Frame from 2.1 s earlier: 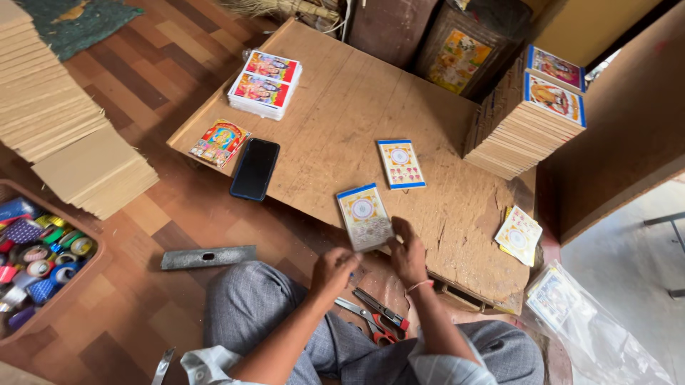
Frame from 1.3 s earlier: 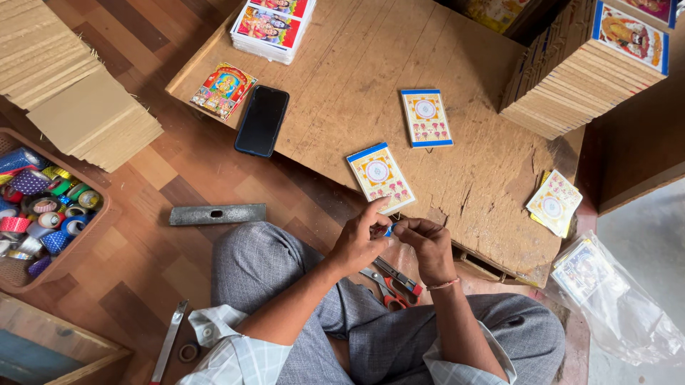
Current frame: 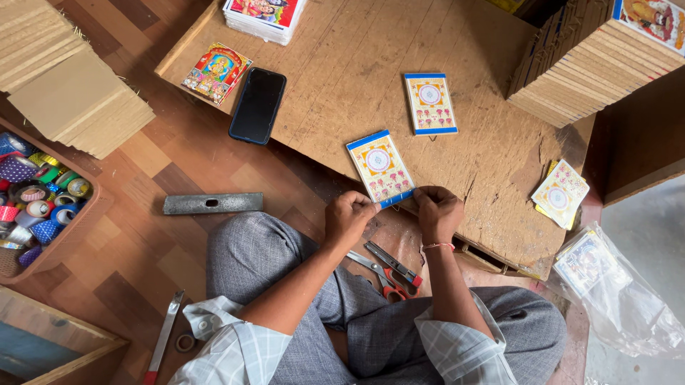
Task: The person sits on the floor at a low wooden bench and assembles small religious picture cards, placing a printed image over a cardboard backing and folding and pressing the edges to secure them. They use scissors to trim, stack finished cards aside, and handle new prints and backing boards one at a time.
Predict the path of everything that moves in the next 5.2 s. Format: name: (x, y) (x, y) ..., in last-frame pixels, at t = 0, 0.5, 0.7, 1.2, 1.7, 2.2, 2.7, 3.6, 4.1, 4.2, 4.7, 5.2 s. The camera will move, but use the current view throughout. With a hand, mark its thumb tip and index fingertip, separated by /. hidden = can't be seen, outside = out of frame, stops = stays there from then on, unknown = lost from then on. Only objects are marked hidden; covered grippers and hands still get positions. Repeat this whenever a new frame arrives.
yellow mandala card with blue taped edges: (381, 169) (381, 169) (381, 170) (381, 170) (384, 169) (385, 168) (394, 164) (397, 165) (397, 165) (396, 166) (396, 166) (446, 109)
yellow mandala card with blue taped edges: (430, 104) (430, 104) (430, 104) (430, 104) (430, 104) (430, 104) (430, 104) (430, 104) (430, 104) (430, 104) (430, 104) (450, 115)
red and metal utility knife: (393, 264) (393, 264) (393, 264) (393, 264) (393, 264) (393, 264) (389, 254) (387, 228) (393, 242) (395, 255) (399, 274) (399, 274)
left hand: (378, 204)/(373, 207) (378, 204)/(372, 207) (378, 205)/(372, 207) (377, 207)/(373, 209) (380, 204)/(377, 210) (384, 203)/(384, 207) (389, 196)/(381, 193) (392, 201)/(396, 179) (390, 198)/(396, 178) (387, 200)/(396, 180) (387, 202)/(396, 183) (374, 186)/(372, 172)
right hand: (419, 192)/(421, 190) (418, 192)/(421, 191) (418, 192)/(434, 183) (419, 192)/(418, 187) (418, 190)/(422, 186) (423, 186)/(425, 185) (390, 253)/(401, 247) (408, 227)/(403, 204) (413, 237)/(400, 224) (414, 253)/(407, 240) (398, 203)/(418, 177) (434, 152)/(458, 134)

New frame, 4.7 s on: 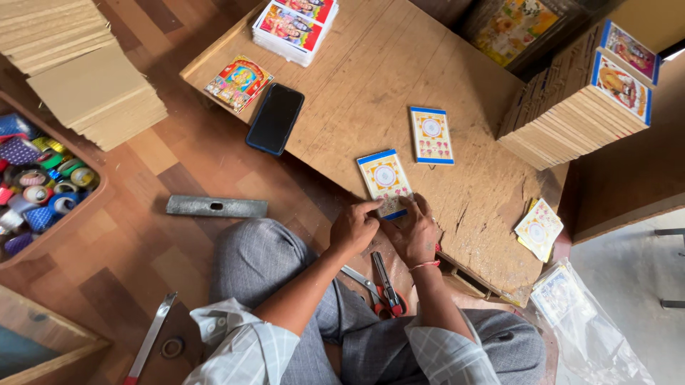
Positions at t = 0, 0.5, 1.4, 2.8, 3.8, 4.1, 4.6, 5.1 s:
yellow mandala card with blue taped edges: (386, 184) (437, 142) (467, 161) (525, 159) stops
yellow mandala card with blue taped edges: (431, 136) (443, 146) (462, 162) hidden hidden hidden hidden hidden
small blue tape roll: hidden hidden hidden hidden hidden hidden (194, 135) (344, 216)
plain brown backing board: (82, 84) (82, 84) (82, 84) (82, 84) (68, 64) (83, 64) (230, 84) (396, 201)
yellow mandala paper print: (539, 228) (539, 228) (539, 228) (539, 228) hidden hidden (569, 225) (586, 226)
left hand: (372, 218)/(381, 202) (361, 202)/(360, 190) (368, 213)/(369, 208) (363, 186)/(364, 177) (94, 85)/(23, 83) (88, 80)/(96, 91) (199, 105)/(195, 109) (351, 204)/(349, 208)
right hand: (382, 220)/(402, 198) (418, 176)/(440, 163) (457, 192)/(485, 168) (403, 237)/(406, 227) (399, 218)/(405, 206) (404, 216)/(412, 206) (557, 226)/(554, 251) (544, 230)/(566, 242)

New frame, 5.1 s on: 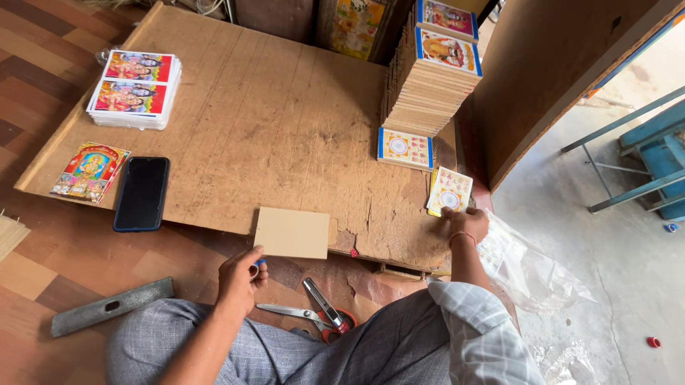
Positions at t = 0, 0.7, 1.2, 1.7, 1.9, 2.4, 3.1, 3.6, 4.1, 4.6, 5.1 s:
yellow mandala paper print: (451, 191) (407, 174) (298, 223) (294, 226) stops
left hand: (260, 250)/(261, 254) (258, 232)/(259, 242) (274, 237)/(276, 246) stops
right hand: (441, 203)/(465, 206) (439, 190)/(440, 183) (330, 215)/(328, 212) (328, 216)/(329, 211) (327, 215)/(328, 211) stops

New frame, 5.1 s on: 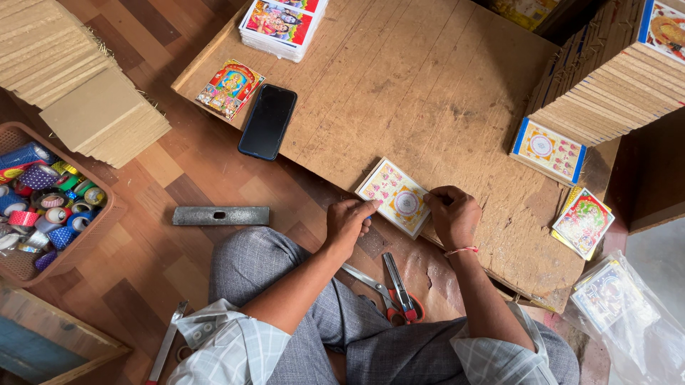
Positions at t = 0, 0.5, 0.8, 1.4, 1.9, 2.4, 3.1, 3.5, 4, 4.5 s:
small blue tape roll: hidden hidden hidden (368, 220) (381, 216) (395, 236) hidden hidden hidden hidden
plain brown backing board: (393, 197) (396, 198) (396, 199) (393, 187) stops
yellow mandala paper print: (396, 198) (398, 198) (398, 199) (393, 187) stops
left hand: (377, 203)/(374, 213) (378, 205)/(375, 214) (378, 204)/(376, 214) (374, 200)/(374, 209) (383, 220)/(382, 194) (398, 248)/(399, 203) (389, 226)/(367, 240) (386, 222)/(379, 224) (387, 224)/(384, 229) (388, 223)/(385, 229)
right hand: (429, 196)/(432, 194) (437, 197)/(442, 193) (439, 214)/(461, 186) (388, 228)/(443, 191) (420, 234)/(418, 225) (407, 236)/(405, 232) (440, 209)/(442, 207) (432, 206)/(435, 206) stops

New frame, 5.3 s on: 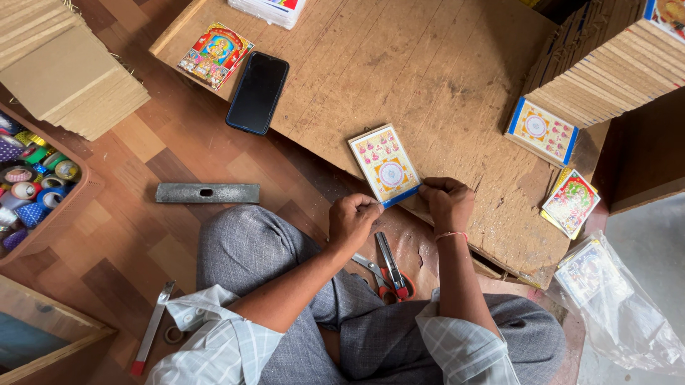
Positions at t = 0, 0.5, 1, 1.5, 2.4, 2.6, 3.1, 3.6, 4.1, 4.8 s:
red and metal utility knife: (392, 264) (392, 264) (392, 264) (392, 264) (396, 234) (400, 226) (406, 239) (405, 233) (400, 233) (404, 266)
left hand: (380, 205)/(379, 209) (378, 206)/(379, 209) (379, 205)/(380, 208) (382, 204)/(385, 208) (379, 196)/(384, 178) stops
right hand: (424, 187)/(426, 180) (424, 186)/(425, 183) (423, 186)/(425, 182) (416, 188)/(423, 185) (394, 241)/(399, 234) (400, 235)/(405, 212) (412, 245)/(408, 227) (404, 251)/(414, 226) (403, 249)/(404, 221) (402, 220)/(405, 212)

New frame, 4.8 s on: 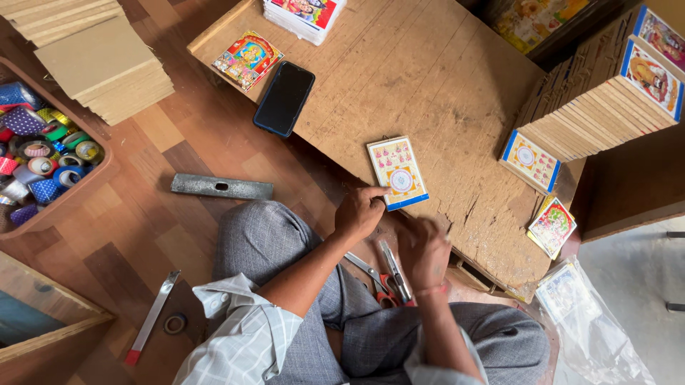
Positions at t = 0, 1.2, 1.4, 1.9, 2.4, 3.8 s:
small blue tape roll: hidden hidden (369, 220) (397, 219) (398, 226) hidden
left hand: (377, 201)/(388, 189) (373, 176)/(365, 178) (377, 203)/(376, 202) (396, 227)/(405, 199) (402, 234)/(396, 205) (387, 203)/(383, 204)
right hand: (400, 227)/(403, 220) (406, 211)/(409, 199) (425, 208)/(432, 191) (424, 227)/(417, 221) (408, 227)/(406, 225) (427, 201)/(429, 204)

